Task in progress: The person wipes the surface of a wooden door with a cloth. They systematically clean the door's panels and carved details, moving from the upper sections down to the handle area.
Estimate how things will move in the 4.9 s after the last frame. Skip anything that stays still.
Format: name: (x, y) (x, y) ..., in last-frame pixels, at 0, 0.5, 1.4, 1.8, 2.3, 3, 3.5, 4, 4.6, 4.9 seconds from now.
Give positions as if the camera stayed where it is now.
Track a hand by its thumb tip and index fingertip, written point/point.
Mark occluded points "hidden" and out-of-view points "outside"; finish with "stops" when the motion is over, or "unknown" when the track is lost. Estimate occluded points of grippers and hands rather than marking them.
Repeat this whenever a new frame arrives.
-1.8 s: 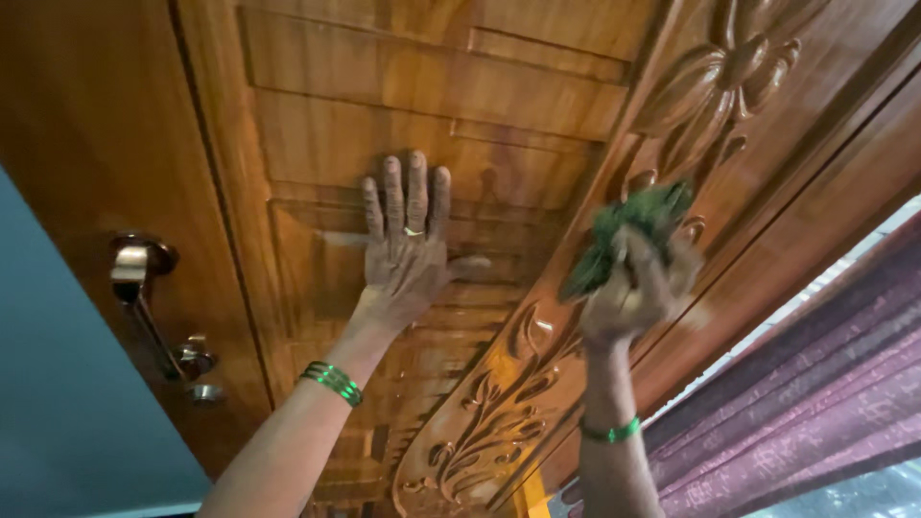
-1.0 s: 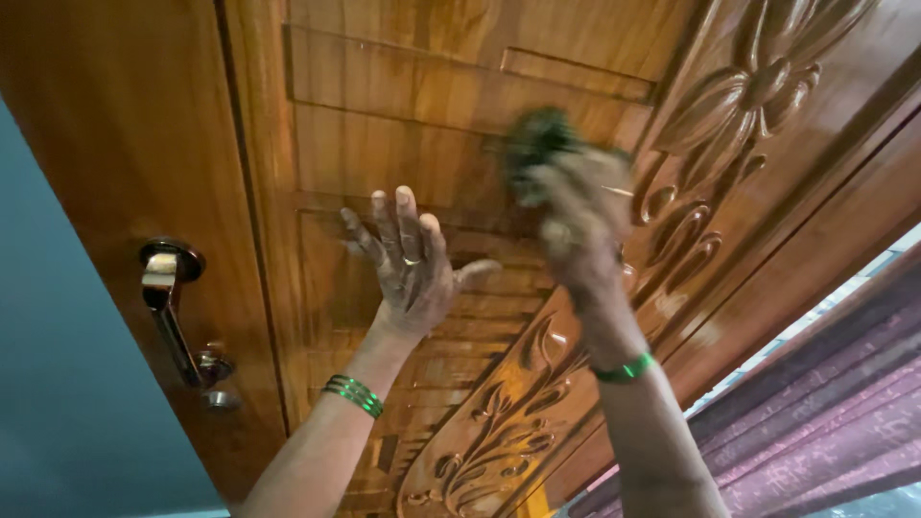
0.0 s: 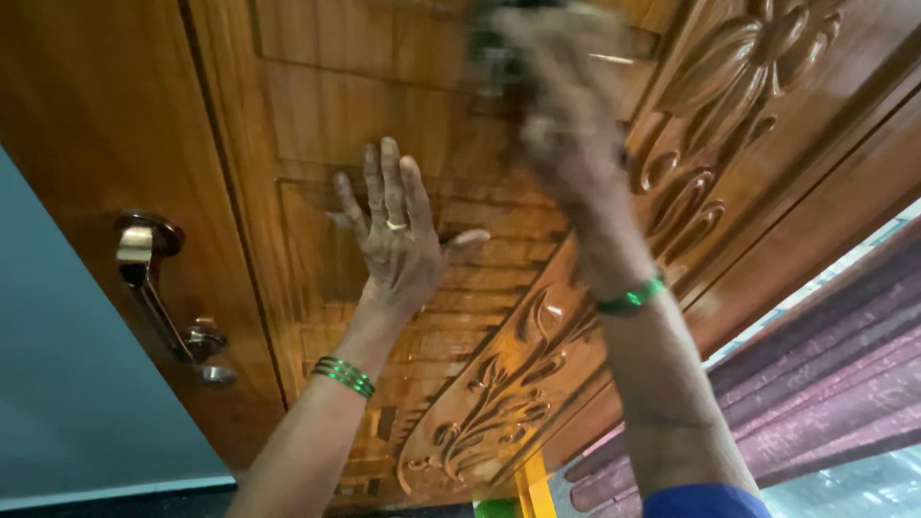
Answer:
green patterned cloth: (515, 43) (621, 141) (597, 173) (521, 181) (309, 155) (614, 226) (511, 226) (431, 220) (297, 241) (343, 320)
left hand: (488, 233)/(409, 161) (424, 254)/(364, 181) (412, 248)/(300, 185) (418, 257)/(281, 220) (376, 243)/(272, 226) (409, 262)/(284, 216) (391, 268)/(273, 209) (370, 276)/(233, 246) (320, 302)/(239, 255) (286, 303)/(249, 251)
right hand: (550, 93)/(516, 31) (609, 191)/(605, 156) (578, 219)/(574, 183) (524, 211)/(497, 178) (310, 224)/(271, 169) (605, 257)/(586, 234) (509, 267)/(492, 231) (448, 260)/(429, 231) (299, 302)/(272, 263) (331, 355)/(313, 333)

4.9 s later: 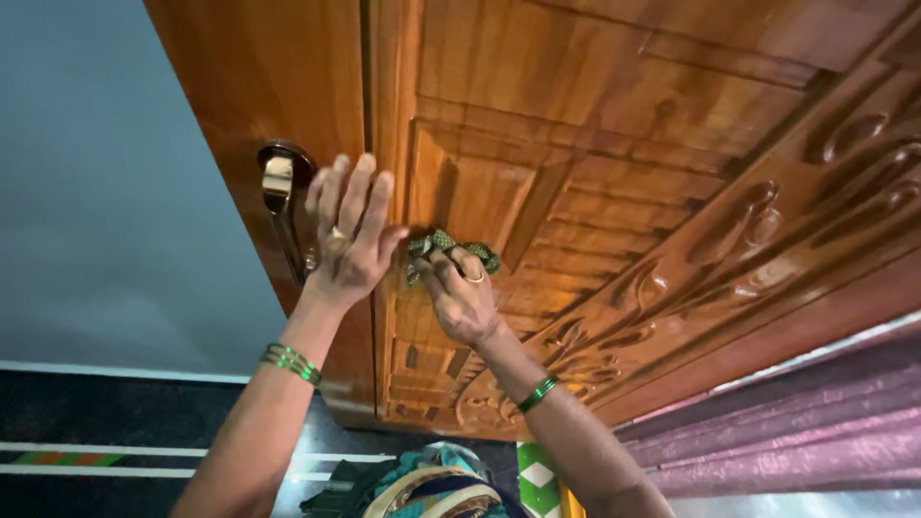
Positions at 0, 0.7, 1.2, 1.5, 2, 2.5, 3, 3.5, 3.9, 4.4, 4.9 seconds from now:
green patterned cloth: (446, 252) (524, 170) (477, 280) (537, 190) (546, 264) (666, 225) (630, 251) (554, 231) (630, 288) (540, 255) (614, 305)
left hand: (405, 224)/(382, 168) (439, 193)/(420, 122) (441, 224)/(445, 149) (445, 225)/(447, 149) (443, 224)/(448, 150) (443, 223)/(448, 149) (462, 237)/(449, 153) (454, 252)/(474, 195) (448, 257)/(485, 207) (452, 260)/(487, 209) (453, 262)/(486, 210)
right hand: (429, 283)/(419, 259) (505, 225)/(508, 190) (488, 306)/(480, 276) (526, 234)/(533, 198) (546, 282)/(548, 257) (634, 240)/(657, 217) (613, 272)/(625, 252) (563, 255)/(557, 227) (624, 300)/(633, 276) (525, 279)/(531, 258) (616, 316)/(627, 298)

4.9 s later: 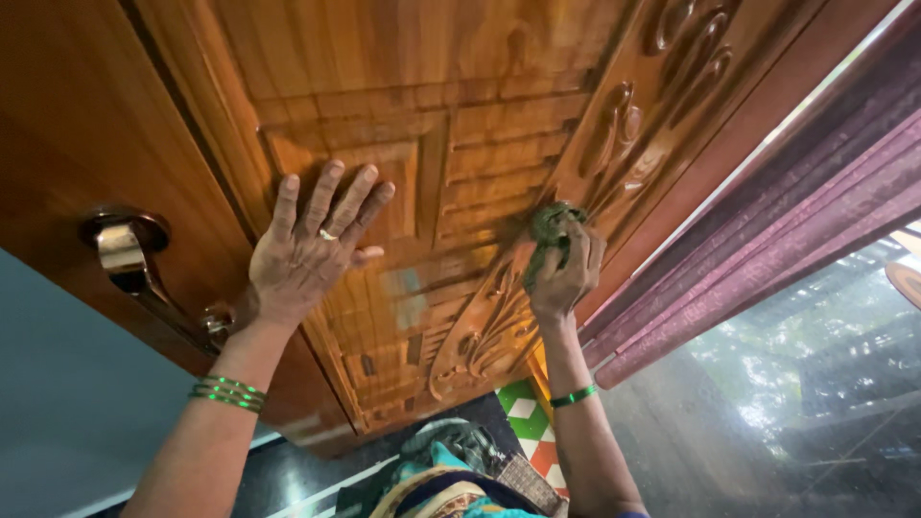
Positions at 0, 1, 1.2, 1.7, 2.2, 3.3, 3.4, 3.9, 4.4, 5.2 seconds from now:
green patterned cloth: (554, 230) (542, 242) (533, 245) (417, 272) (369, 281) (488, 279) (474, 288) (501, 288) (466, 310) (386, 338)
left hand: (380, 250)/(390, 185) (386, 249)/(394, 184) (385, 248)/(397, 184) (389, 247)/(401, 183) (392, 245)/(397, 180) (396, 247)/(389, 192) (395, 249)/(388, 194) (394, 249)/(388, 193) (406, 275)/(411, 225) (415, 275)/(440, 235)
right hand: (560, 240)/(564, 219) (547, 252)/(546, 234) (536, 262)/(538, 245) (413, 298)/(414, 279) (366, 316)/(354, 295) (487, 293)/(492, 274) (470, 297)/(472, 284) (510, 294)/(507, 277) (474, 312)/(480, 300) (390, 367)/(370, 353)

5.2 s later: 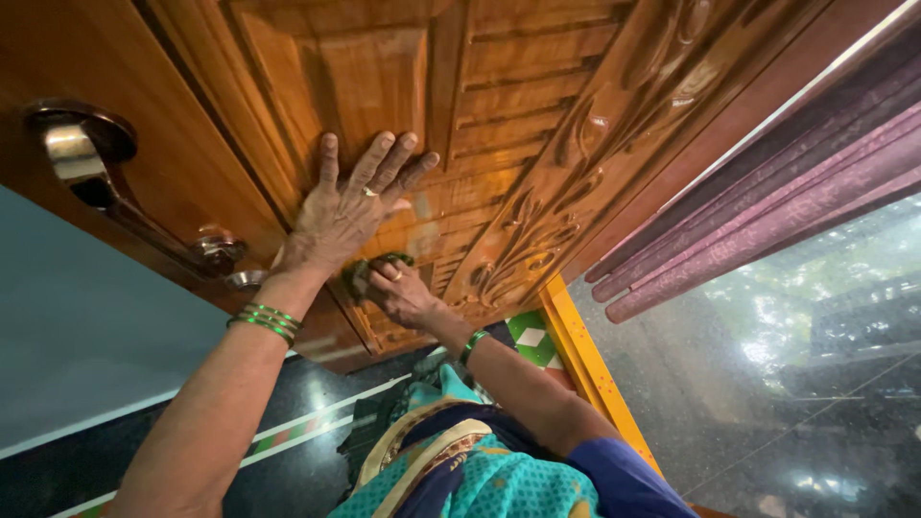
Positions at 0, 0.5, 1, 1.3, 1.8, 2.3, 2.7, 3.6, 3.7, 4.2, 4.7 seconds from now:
green patterned cloth: (377, 270) (457, 262) (377, 286) (376, 295) (453, 281) (438, 281) (432, 287) (360, 321) (373, 318) (412, 296) (436, 289)
right hand: (381, 300)/(360, 285) (465, 278)/(469, 256) (391, 299)/(384, 276) (386, 306)/(379, 288) (471, 272)/(478, 259) (448, 274)/(450, 269) (442, 278)/(445, 272) (385, 294)/(376, 299) (402, 289)/(387, 294) (452, 276)/(422, 277) (450, 280)/(447, 275)

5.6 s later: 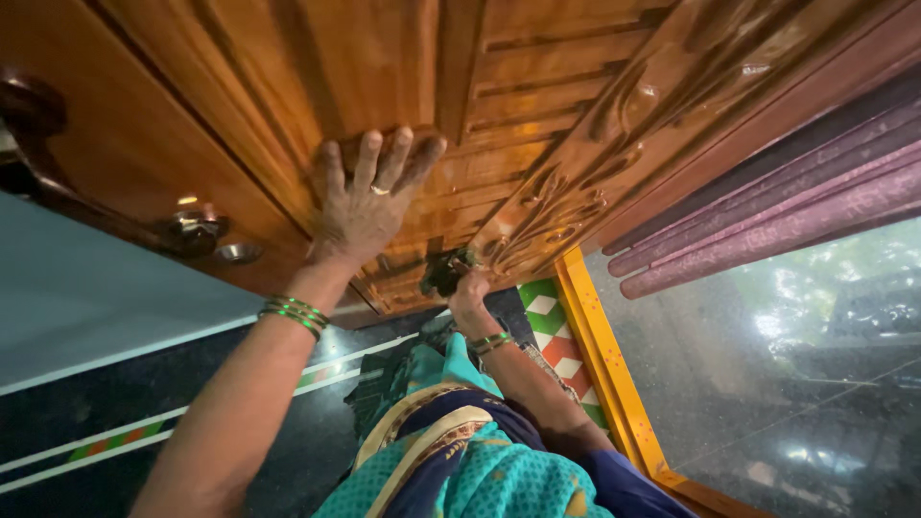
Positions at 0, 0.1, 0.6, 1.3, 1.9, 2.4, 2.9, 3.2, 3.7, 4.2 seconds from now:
green patterned cloth: (446, 270) (435, 272) (419, 309) (444, 265) (583, 156) (497, 237) (595, 179) (627, 154) (550, 212) (621, 124)
left hand: (412, 176)/(433, 144) (421, 179)/(433, 150) (417, 185)/(430, 154) (417, 186)/(425, 154) (414, 188)/(422, 155) (424, 200)/(419, 155) (425, 198)/(422, 151) (418, 198)/(417, 150) (410, 205)/(403, 161) (405, 213)/(397, 162)
right hand: (467, 257)/(455, 252) (455, 258)/(449, 255) (447, 276)/(427, 274) (478, 244)/(457, 249) (576, 169)/(602, 151) (507, 236)/(512, 224) (625, 185)/(649, 168) (615, 174)/(643, 157) (551, 214)/(551, 202) (610, 156)/(625, 124)

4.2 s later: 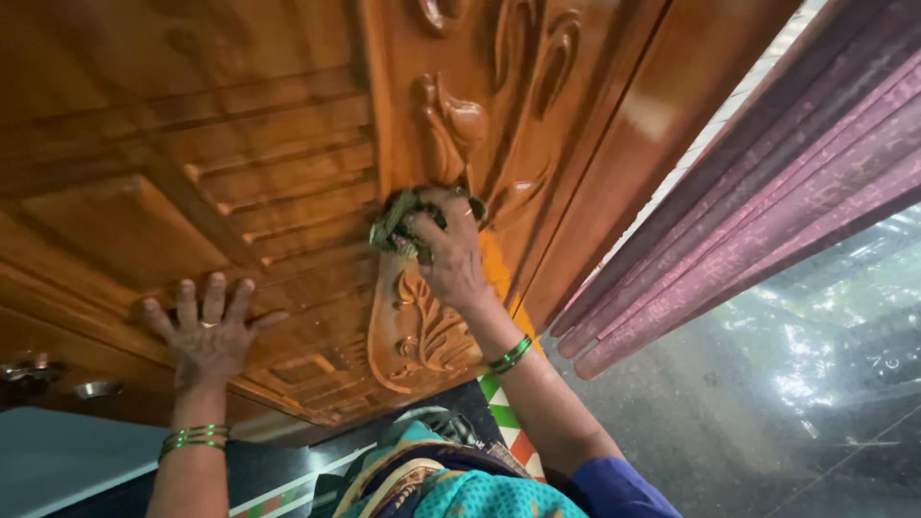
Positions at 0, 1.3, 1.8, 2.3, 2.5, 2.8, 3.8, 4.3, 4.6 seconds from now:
green patterned cloth: (414, 220) (479, 208) (571, 23) (512, 228) (479, 265) (574, 189) (475, 292) (502, 239) (499, 278)
left hand: (282, 322)/(249, 281) (419, 204)/(439, 163) (455, 215)/(448, 164) (464, 221)/(455, 167) (463, 220)/(455, 167) (460, 219)/(453, 170) (480, 284)/(488, 239) stops
right hand: (419, 246)/(412, 220) (480, 224)/(480, 201) (603, 55)/(596, 3) (513, 244)/(508, 219) (488, 282)/(483, 258) (585, 200)/(601, 173) (474, 299)/(470, 288) (517, 258)/(516, 243) (508, 284)/(505, 273)

